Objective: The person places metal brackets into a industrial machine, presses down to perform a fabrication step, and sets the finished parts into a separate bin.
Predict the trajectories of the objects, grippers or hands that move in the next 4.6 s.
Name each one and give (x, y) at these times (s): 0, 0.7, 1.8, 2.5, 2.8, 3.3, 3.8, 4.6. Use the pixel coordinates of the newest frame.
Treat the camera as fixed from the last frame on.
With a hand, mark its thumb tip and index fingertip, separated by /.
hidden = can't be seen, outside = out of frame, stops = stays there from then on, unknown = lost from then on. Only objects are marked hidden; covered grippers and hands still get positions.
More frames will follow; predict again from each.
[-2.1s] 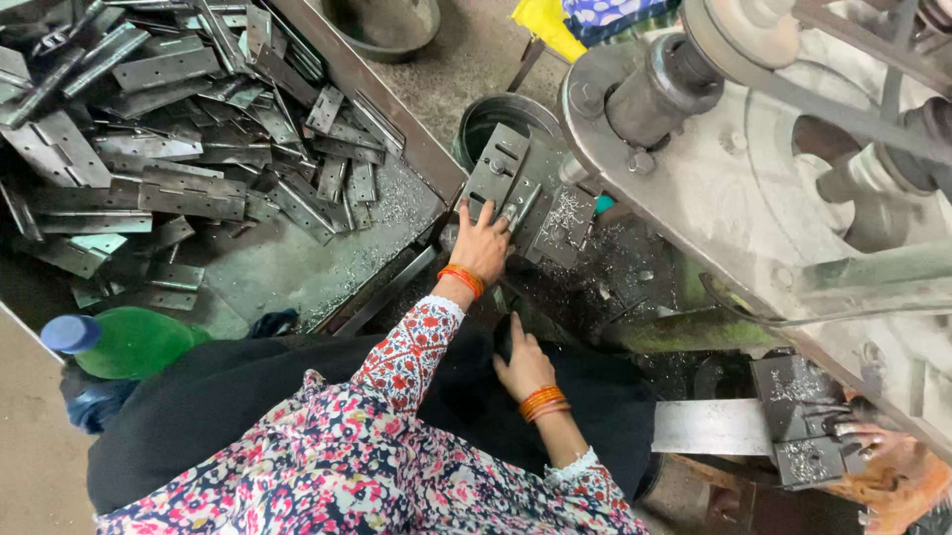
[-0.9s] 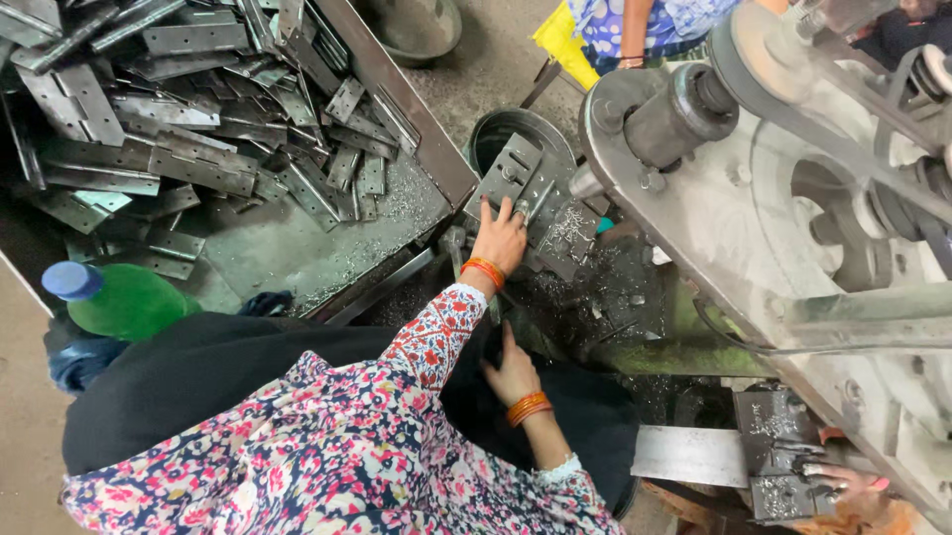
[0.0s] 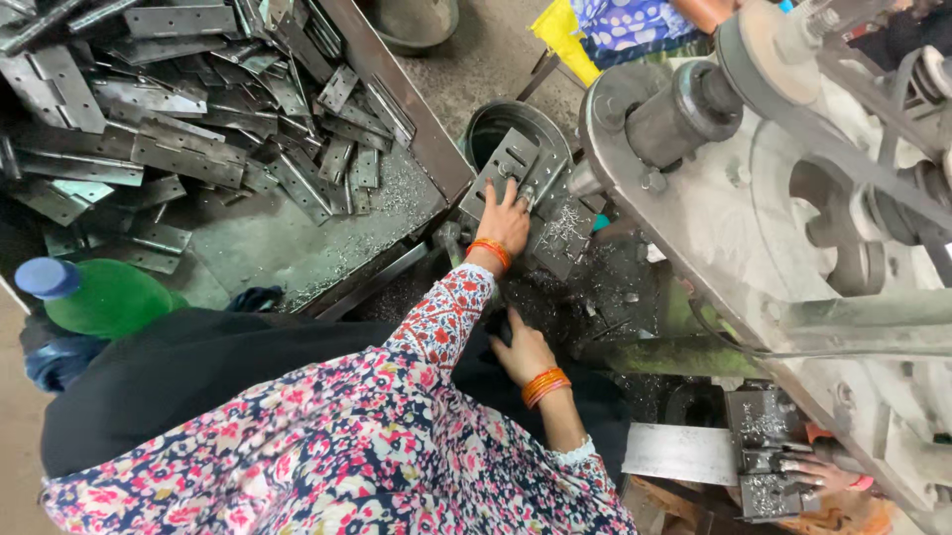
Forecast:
bent metal lever with black grip: (497, 302) (499, 305) (505, 286) (505, 285) (507, 285) (506, 283) (506, 288) (489, 304)
steel hinge bracket: hidden hidden hidden (346, 223) (389, 209) (532, 224) (532, 195) (534, 201)
steel hinge bracket: (189, 155) (189, 155) (227, 155) (276, 186) stops
left hand: (524, 223)/(521, 214) (505, 217)/(507, 202) (288, 187)/(239, 187) (360, 233)/(329, 241) (403, 238)/(369, 219) (501, 235)/(507, 204) (510, 235)/(507, 228) (506, 244)/(504, 235)
right hand: (494, 343)/(513, 308) (493, 351)/(515, 311) (512, 333)/(526, 305) (507, 330)/(520, 299) (503, 331)/(519, 300) (501, 326)/(517, 295) (496, 326)/(522, 288) (474, 355)/(506, 308)

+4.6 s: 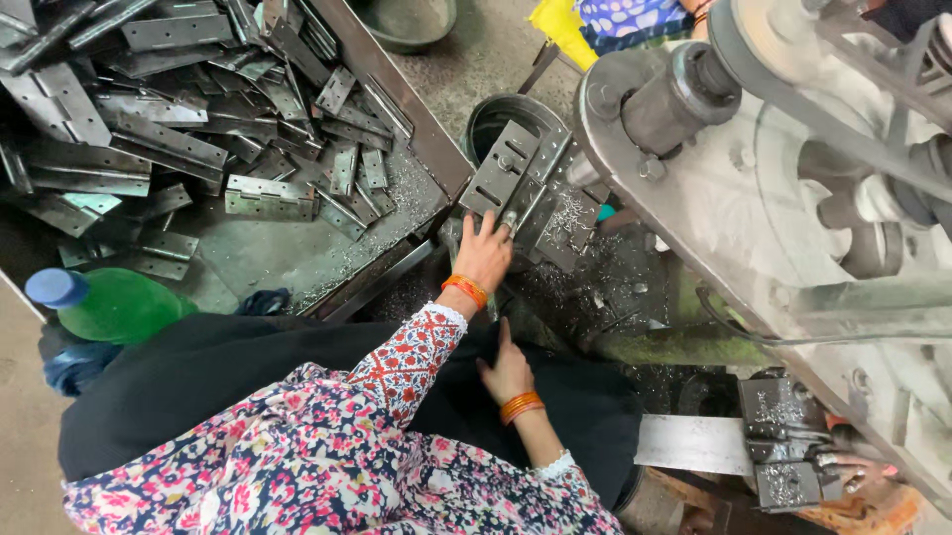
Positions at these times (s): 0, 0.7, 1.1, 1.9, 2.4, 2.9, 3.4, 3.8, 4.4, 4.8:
bent metal lever with black grip: (492, 309) (488, 314) (489, 312) (496, 302) (490, 314) (502, 300) stops
steel hinge bracket: (531, 205) (529, 198) (539, 186) (539, 180) (553, 171) (527, 214) (528, 225) (500, 252) (518, 226) (527, 219)
left hand: (506, 249)/(504, 240) (511, 233)/(510, 221) (521, 222)/(519, 214) (522, 221)/(517, 214) (531, 207)/(532, 191) (499, 259)/(497, 248) (504, 258)/(506, 244) (465, 232)/(461, 227) (492, 220)/(490, 186) (502, 252)/(503, 240)
right hand: (479, 361)/(509, 313) (476, 364)/(504, 316) (481, 363)/(504, 317) (494, 342)/(511, 308) (476, 365)/(500, 319) (492, 342)/(512, 302) (493, 340)/(513, 300) (521, 302)/(542, 274) (533, 268)/(538, 253) (513, 306)/(530, 272)

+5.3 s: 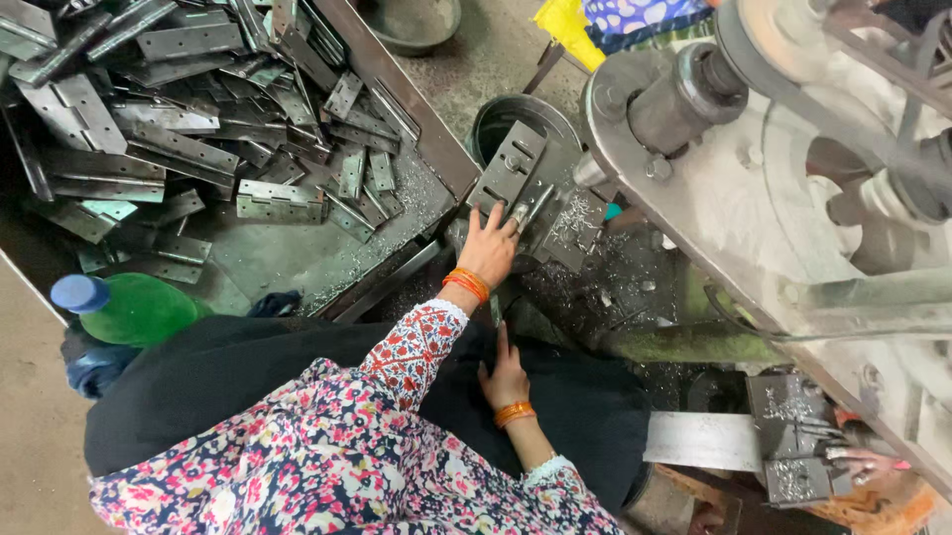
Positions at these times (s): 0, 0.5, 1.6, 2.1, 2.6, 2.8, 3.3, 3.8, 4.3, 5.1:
bent metal lever with black grip: (495, 312) (496, 309) (489, 319) (495, 322) (505, 312) (500, 288) (498, 282) (502, 287) (502, 287) (511, 308)
steel hinge bracket: (533, 211) (528, 202) (541, 184) (554, 170) (558, 181) (558, 181) hidden hidden hidden hidden
steel hinge bracket: (280, 202) (280, 202) (280, 202) (280, 202) (280, 202) (280, 202) (287, 198) (349, 253) (354, 214) (541, 188)
left hand: (511, 245)/(511, 234) (517, 240)/(512, 232) (525, 224)/(522, 212) (532, 215)/(530, 201) (501, 226)/(506, 202) (397, 219)/(397, 200) (312, 198)/(313, 192) (358, 262)/(339, 232) (378, 224)/(359, 200) (525, 254)/(521, 244)
right hand: (481, 365)/(505, 321) (491, 352)/(513, 308) (474, 366)/(500, 321) (482, 370)/(494, 330) (495, 361)/(509, 323) (507, 342)/(520, 307) (509, 329)/(518, 305) (509, 334)/(519, 309) (504, 333)/(515, 310) (499, 334)/(515, 308)

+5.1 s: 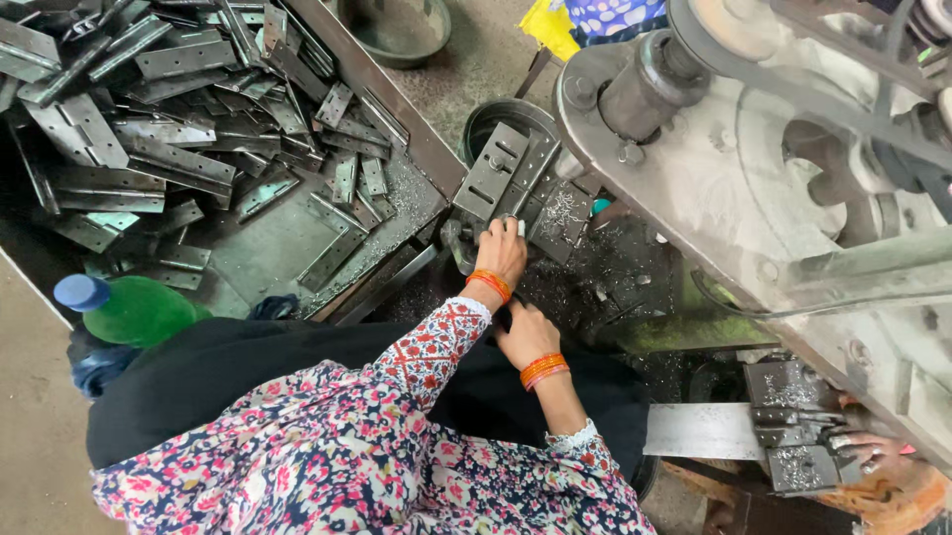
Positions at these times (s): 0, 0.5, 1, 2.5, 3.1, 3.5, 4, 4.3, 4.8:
bent metal lever with black grip: (503, 302) (498, 287) (484, 316) (481, 320) (484, 312) (485, 316) (495, 293) stops
steel hinge bracket: (525, 181) (524, 181) (520, 183) (521, 184) (532, 167) (534, 169) (512, 220) (519, 228) (538, 256)
left hand: (516, 250)/(512, 240) (497, 245)/(497, 237) (502, 243)/(500, 234) (513, 222)/(510, 216) (522, 208)/(519, 202) (522, 208)/(517, 201) (488, 267)/(487, 251) (496, 262)/(496, 249) (505, 243)/(502, 231)
right hand: (492, 327)/(508, 302) (487, 330)/(515, 283) (472, 367)/(498, 322) (467, 366)/(488, 322) (472, 365)/(494, 320) (475, 361)/(495, 315) (489, 332)/(506, 296) (489, 335)/(505, 299) (555, 272)/(574, 254)

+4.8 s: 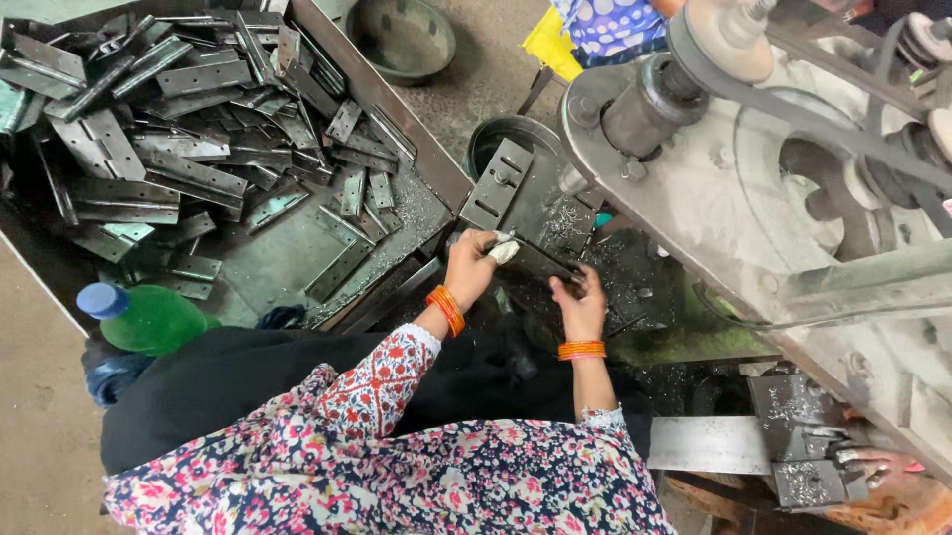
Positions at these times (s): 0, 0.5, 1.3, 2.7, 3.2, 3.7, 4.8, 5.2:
bent metal lever with black grip: (503, 299) (503, 299) (487, 316) (489, 321) (495, 315) (504, 312) (500, 294) (496, 290)
steel hinge bracket: (537, 260) (520, 228) (519, 217) (535, 193) (540, 182) (540, 180) hidden hidden
left hand: (506, 251)/(503, 239) (499, 255)/(502, 225) (500, 252)/(500, 241) (517, 234)/(516, 226) (523, 223)/(521, 213) (523, 225)/(519, 215) (339, 255)/(317, 233) (355, 271)/(350, 245)
right hand: (555, 280)/(573, 261) (516, 272)/(518, 251) (472, 372)/(498, 323) (473, 372)/(503, 326) (486, 362)/(513, 318) (499, 356)/(524, 316) (500, 345)/(522, 306) (497, 337)/(516, 301)

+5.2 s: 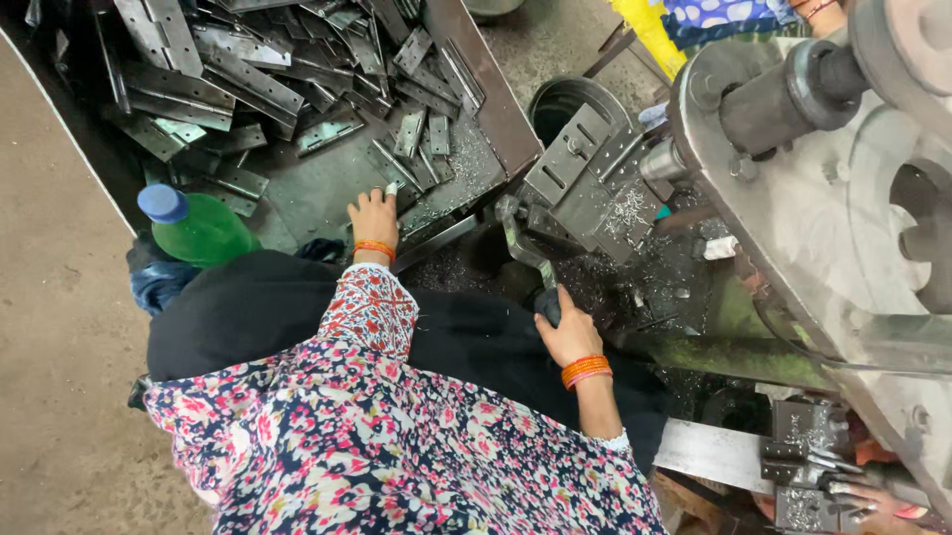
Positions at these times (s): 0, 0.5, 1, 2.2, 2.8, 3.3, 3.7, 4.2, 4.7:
bent metal lever with black grip: (541, 266) (543, 268) (541, 267) (540, 276) (540, 273) (525, 288) (527, 294) (535, 280) (522, 300)
steel hinge bracket: (387, 208) (385, 197) (409, 145) (595, 161) (601, 158) (601, 158) (596, 174) (596, 169) (614, 160)
left hand: (391, 216)/(389, 188) (376, 196)/(371, 177) (415, 174)/(408, 147) (552, 225)/(553, 217) (560, 220)/(558, 211) (558, 217)/(557, 210) (573, 208)/(573, 202) (570, 208)/(569, 200) (584, 196)/(580, 188)
right hand: (536, 315)/(561, 281) (539, 320)/(563, 285) (532, 320)/(559, 283) (525, 326)/(560, 289) (529, 315)/(560, 284) (506, 339)/(541, 299) (509, 340)/(541, 305) (527, 323)/(554, 292) (502, 344)/(537, 306)

